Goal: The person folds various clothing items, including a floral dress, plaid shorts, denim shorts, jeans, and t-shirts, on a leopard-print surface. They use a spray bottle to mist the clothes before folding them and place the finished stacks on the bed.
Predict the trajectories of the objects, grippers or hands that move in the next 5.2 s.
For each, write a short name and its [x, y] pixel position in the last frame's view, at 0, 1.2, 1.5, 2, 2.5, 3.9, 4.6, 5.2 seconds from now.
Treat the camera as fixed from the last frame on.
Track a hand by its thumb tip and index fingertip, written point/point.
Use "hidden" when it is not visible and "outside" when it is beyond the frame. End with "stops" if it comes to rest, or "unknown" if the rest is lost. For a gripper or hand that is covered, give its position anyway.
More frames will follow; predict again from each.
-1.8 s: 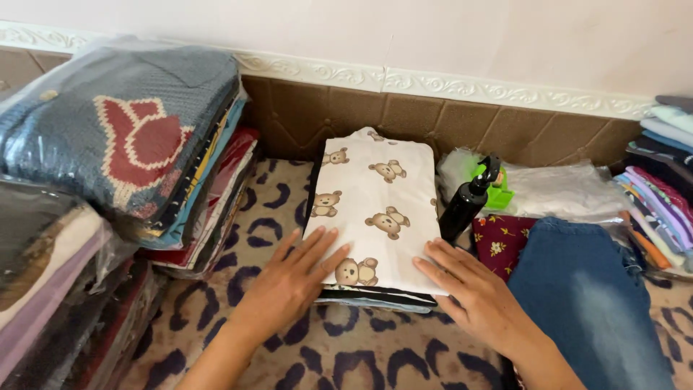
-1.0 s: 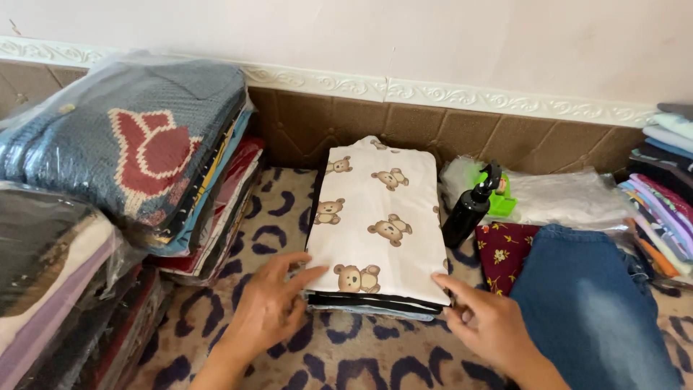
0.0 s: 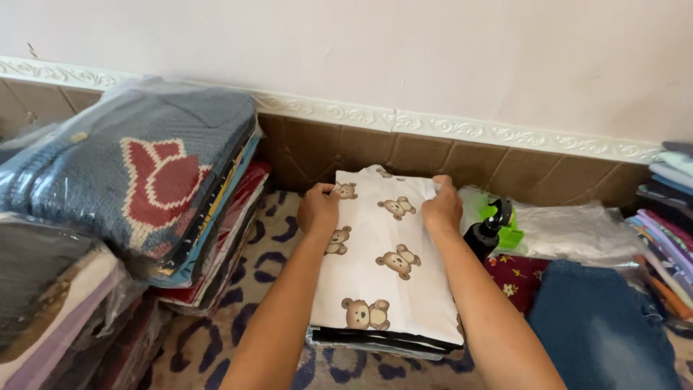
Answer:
black spray bottle: [485, 233] [485, 233] [483, 250] [488, 326] [487, 310] [498, 249] stops
blue denim garment: [601, 330] [601, 330] [601, 330] [601, 330] [601, 330] [631, 366] [643, 370] [661, 364]
left hand: [336, 195]/[335, 192] [336, 238]/[316, 224] [313, 238]/[324, 223] [302, 240]/[321, 225] [303, 242]/[324, 226] [574, 320]/[558, 289] [552, 299]/[545, 245] [633, 321]/[591, 303]
right hand: [438, 201]/[435, 182] [444, 281]/[443, 258] [465, 231]/[507, 203] [473, 293]/[457, 289] [476, 266]/[465, 253] [632, 318]/[643, 314] [648, 334]/[661, 323] [635, 323]/[662, 322]

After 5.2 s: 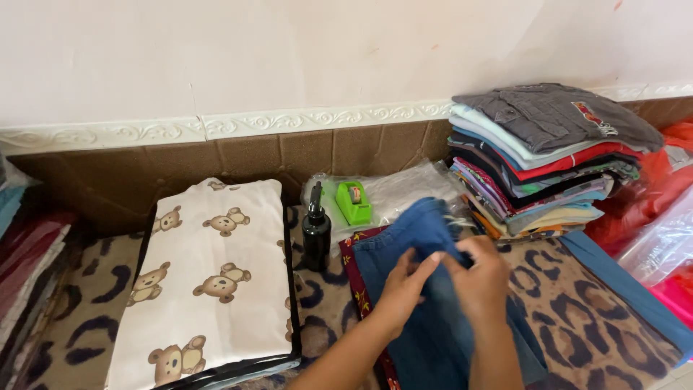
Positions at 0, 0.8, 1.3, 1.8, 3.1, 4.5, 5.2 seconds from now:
blue denim garment: [433, 292] [492, 295] [415, 329] [433, 312] [418, 312] [414, 304] [438, 271]
left hand: [433, 258]/[417, 251] [437, 255]/[442, 230] [381, 275]/[359, 254] [402, 254]/[397, 236] [382, 363]/[369, 349] [384, 312]/[356, 293] [405, 324]/[392, 259]
right hand: [440, 258]/[457, 251] [557, 304]/[542, 259] [450, 293]/[464, 268] [481, 274]/[486, 252] [456, 258]/[462, 249] [452, 263]/[468, 262] [471, 260]/[482, 241]

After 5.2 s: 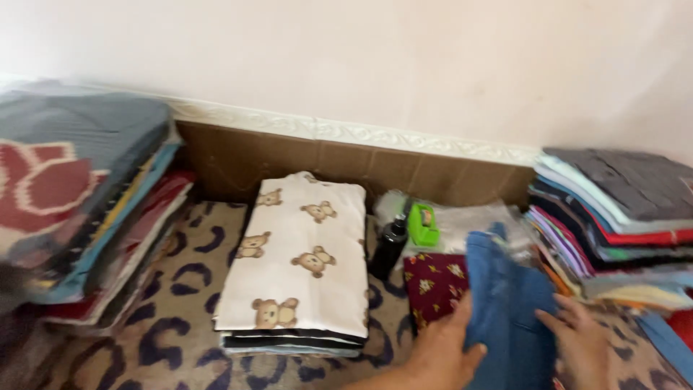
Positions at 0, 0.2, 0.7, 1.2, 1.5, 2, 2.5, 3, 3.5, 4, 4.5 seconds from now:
black spray bottle: [390, 244] [390, 244] [390, 244] [390, 244] [390, 244] [390, 244] [388, 244] [392, 304] [395, 267] [398, 258] [398, 255]
blue denim garment: [511, 314] [504, 276] [298, 245] [296, 244] [291, 249] [294, 259] [302, 259] stops
left hand: [473, 353]/[472, 288] [444, 319]/[444, 254] [259, 240]/[230, 217] [256, 243]/[233, 191] [254, 231]/[204, 173] [302, 247]/[293, 218] [283, 246]/[259, 215] [212, 207]/[242, 196] [224, 210]/[255, 204] [311, 261]/[295, 219] [397, 346]/[402, 300]
right hand: [540, 316]/[556, 301] [565, 273]/[591, 243] [341, 212]/[355, 193] [356, 205]/[357, 176] [350, 209]/[359, 181] [309, 241]/[311, 212] [378, 232]/[412, 210] [353, 282]/[356, 269] [376, 242]/[388, 227] [387, 241]/[423, 210] [501, 292]/[518, 284]

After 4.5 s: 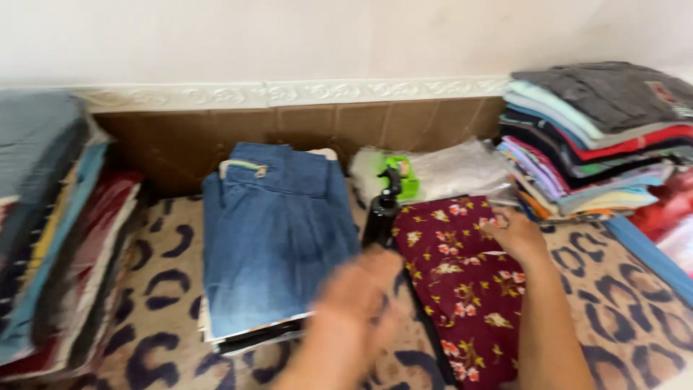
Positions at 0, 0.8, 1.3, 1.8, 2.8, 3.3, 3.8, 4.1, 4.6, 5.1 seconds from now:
maroon floral garment: [468, 287] [475, 288] [482, 282] [479, 292] [538, 263] [485, 100] [269, 209] [278, 215] [261, 218] [266, 227]
left hand: [399, 310]/[396, 263] [445, 290]/[431, 264] [484, 310]/[471, 266] [489, 233]/[463, 244] [526, 206]/[534, 188] [333, 86]/[367, 27] [222, 162]/[216, 163] [229, 181]/[217, 152] [207, 250]/[162, 212] [200, 289]/[184, 236]
right hand: [484, 227]/[497, 215] [491, 249]/[501, 241] [493, 257]/[509, 247] [474, 281]/[475, 255] [563, 252]/[558, 210] [558, 84]/[580, 34] [303, 157]/[309, 140] [318, 171]/[319, 146] [335, 225]/[346, 181] [360, 262]/[352, 219]

